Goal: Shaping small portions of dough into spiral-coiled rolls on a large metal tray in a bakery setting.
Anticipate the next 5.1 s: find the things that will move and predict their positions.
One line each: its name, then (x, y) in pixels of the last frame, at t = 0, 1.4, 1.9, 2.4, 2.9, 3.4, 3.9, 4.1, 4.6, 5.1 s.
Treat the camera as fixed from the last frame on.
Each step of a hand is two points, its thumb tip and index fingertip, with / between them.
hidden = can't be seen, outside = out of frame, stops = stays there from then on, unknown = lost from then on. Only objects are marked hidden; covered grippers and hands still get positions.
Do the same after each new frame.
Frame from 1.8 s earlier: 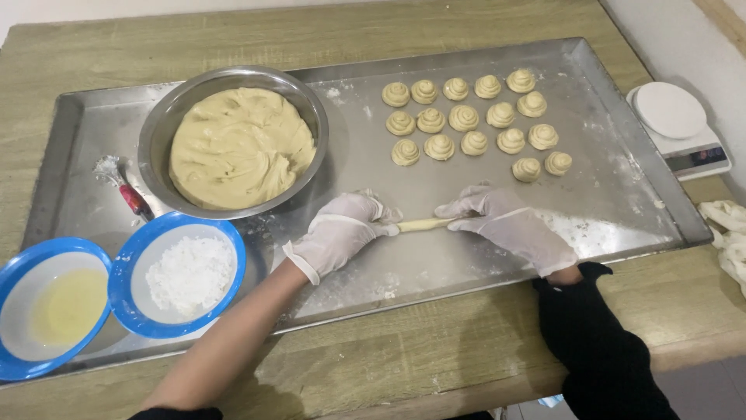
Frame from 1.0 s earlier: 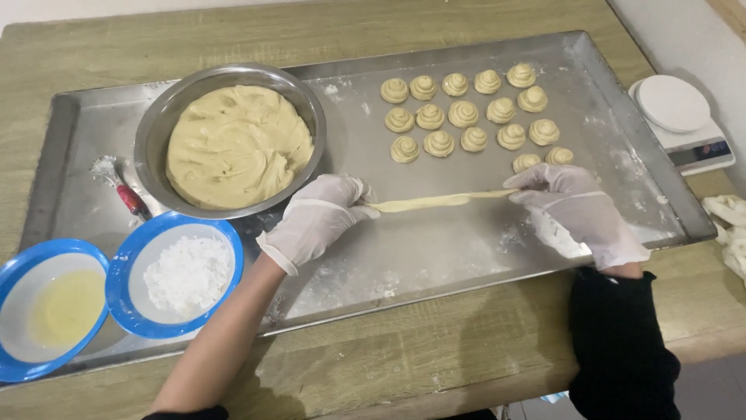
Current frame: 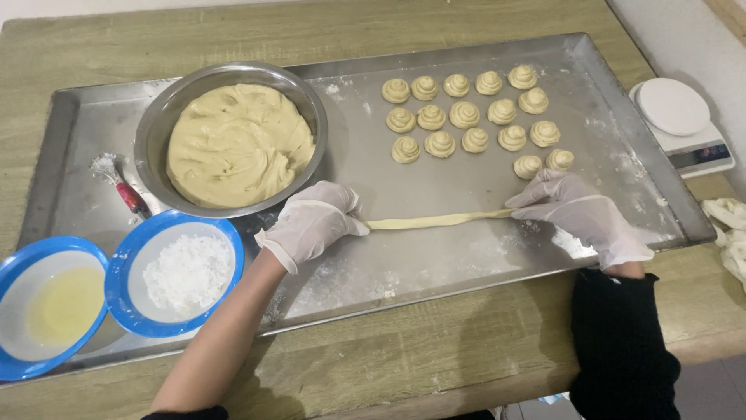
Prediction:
small strip of dough: (437, 220) hidden hidden (432, 225) (442, 224) (441, 217) (398, 222) (397, 223) (389, 225) (398, 225)
left hand: (364, 234)/(354, 230) (429, 235)/(421, 188) (426, 250)/(427, 200) (396, 252)/(411, 220) (386, 227)/(367, 229) (360, 221)/(352, 221) (347, 237)/(340, 230) (346, 240)/(339, 233) (357, 236)/(337, 232) (371, 235)/(357, 230)
right hand: (515, 215)/(509, 209) (429, 234)/(428, 190) (433, 245)/(430, 195) (552, 247)/(480, 217) (499, 213)/(496, 207) (532, 208)/(530, 199) (525, 207)/(522, 206) (516, 197)/(515, 194) (419, 233)/(417, 229) (408, 241)/(409, 207)

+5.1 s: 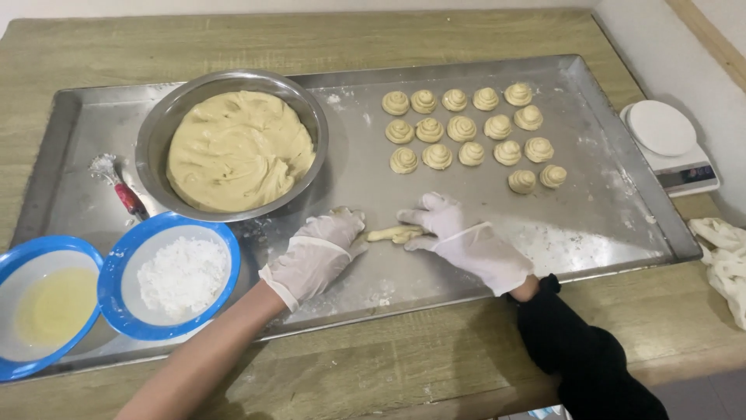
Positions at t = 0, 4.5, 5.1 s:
small strip of dough: (395, 234) (428, 223) (422, 145)
left hand: (368, 244)/(355, 238) (391, 181)/(426, 168) (236, 128)/(331, 70)
right hand: (405, 250)/(407, 217) (469, 137)/(464, 97) (417, 144)/(416, 157)

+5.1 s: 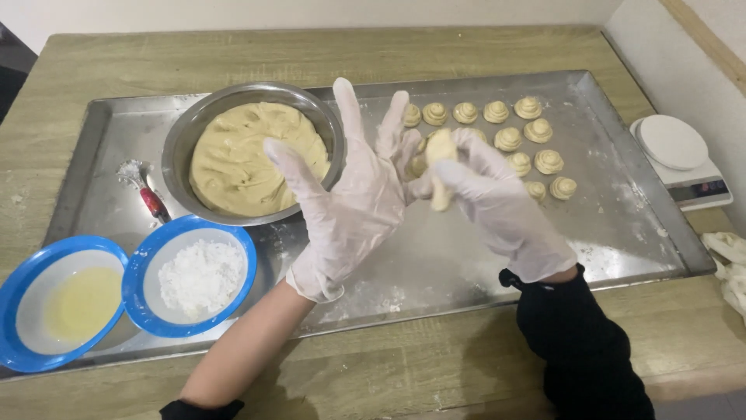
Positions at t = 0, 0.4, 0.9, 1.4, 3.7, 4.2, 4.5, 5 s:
small strip of dough: (442, 161) (410, 204) (398, 246) stops
left hand: (264, 142)/(352, 89) (309, 111)/(353, 90) (295, 102)/(321, 96) (14, 44)/(132, 46) (353, 129)/(305, 80) (324, 114)/(355, 47) (408, 198)/(440, 175) (406, 218)/(381, 210)
right hand: (433, 159)/(432, 171) (411, 217)/(404, 207) (388, 207)/(372, 195) (204, 235)/(227, 232) (437, 57)/(342, 26) (421, 147)/(349, 79) (437, 109)/(410, 41) (419, 232)/(415, 213)

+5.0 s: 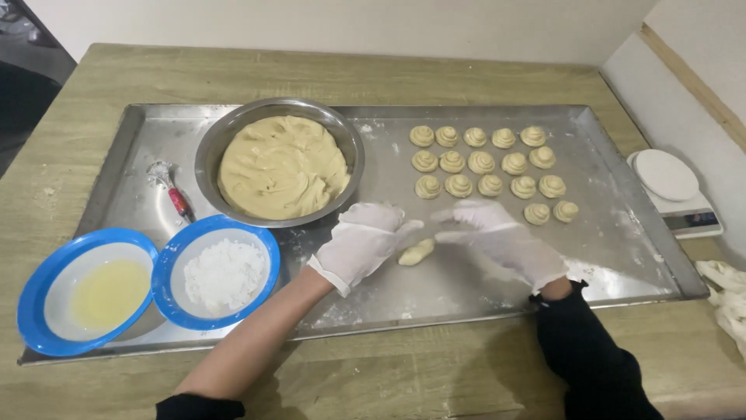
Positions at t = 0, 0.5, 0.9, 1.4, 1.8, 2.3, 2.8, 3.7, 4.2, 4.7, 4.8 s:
small strip of dough: (417, 252) (425, 252) (449, 217) (449, 207) (442, 225) (440, 235) (444, 230) (452, 212) (445, 237) stops
left hand: (424, 226)/(399, 219) (426, 217)/(421, 235) (440, 203)/(439, 212) (432, 202)/(427, 201) (421, 221)/(413, 225) (408, 238)/(407, 224) (424, 219)/(425, 209) (430, 224)/(429, 201) (408, 247)/(409, 236) (404, 250)/(406, 228) (410, 254)/(410, 237)
right hand: (437, 240)/(432, 222) (425, 258)/(434, 240) (441, 226)/(443, 206) (457, 215)/(458, 204) (454, 231)/(454, 217) (453, 245)/(450, 227) (445, 250)/(444, 235) (473, 226)/(472, 211) (468, 248)/(463, 235) (458, 234)/(453, 221) (440, 252)/(441, 234)

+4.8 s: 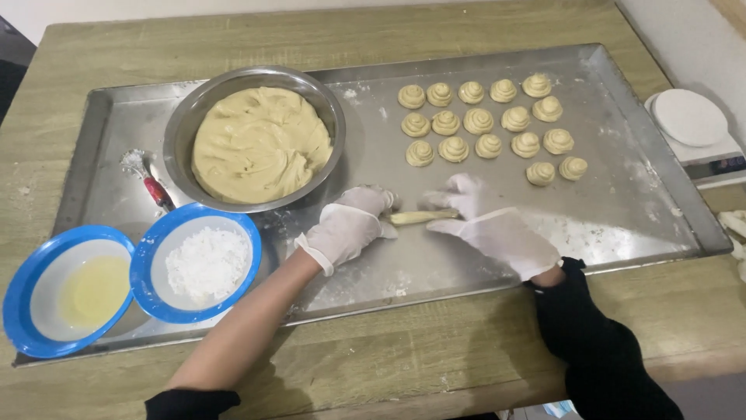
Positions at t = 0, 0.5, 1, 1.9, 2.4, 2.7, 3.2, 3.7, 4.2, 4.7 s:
small strip of dough: (421, 216) (430, 191) (426, 194) (423, 221) (439, 210) (449, 203) (422, 229) (430, 206) (432, 220) (413, 214)
left hand: (397, 230)/(397, 212) (420, 191)/(425, 171) (413, 200)/(410, 186) (390, 213)/(373, 199) (418, 237)/(400, 183) (404, 269)/(411, 219) (404, 250)/(395, 224) (390, 213)/(383, 201) (385, 228)/(375, 202) (402, 225)/(397, 211)
right hand: (429, 226)/(429, 206) (449, 186)/(443, 179) (447, 195)/(446, 183) (454, 228)/(434, 209) (413, 226)/(412, 190) (419, 267)/(419, 219) (446, 234)/(441, 213) (482, 211)/(479, 196) (478, 221)/(474, 214) (420, 232)/(428, 221)

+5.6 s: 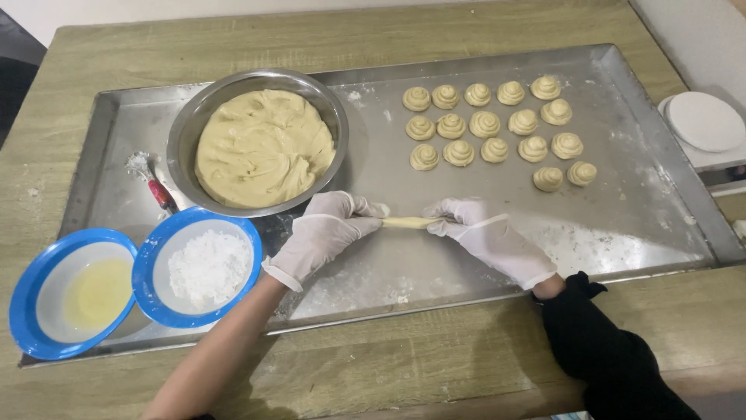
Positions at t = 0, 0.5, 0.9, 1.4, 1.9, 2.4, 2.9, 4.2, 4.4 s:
small strip of dough: (409, 223) (412, 229) (412, 231) (409, 225) (397, 230) (411, 226) (441, 210) (422, 220) (425, 220)
left hand: (382, 223)/(385, 214) (362, 233)/(361, 207) (408, 237)/(397, 223) (397, 225)/(399, 215) (372, 233)/(371, 225) (376, 233)/(367, 212) (390, 216)/(384, 209) (406, 210)/(413, 204) (404, 226)/(403, 212)
right hand: (428, 225)/(427, 220) (444, 241)/(429, 217) (412, 246)/(415, 223) (415, 234)/(420, 224) (416, 239)/(420, 231) (454, 236)/(453, 216) (499, 218)/(491, 207) (448, 221)/(438, 212) (452, 224)/(443, 212)

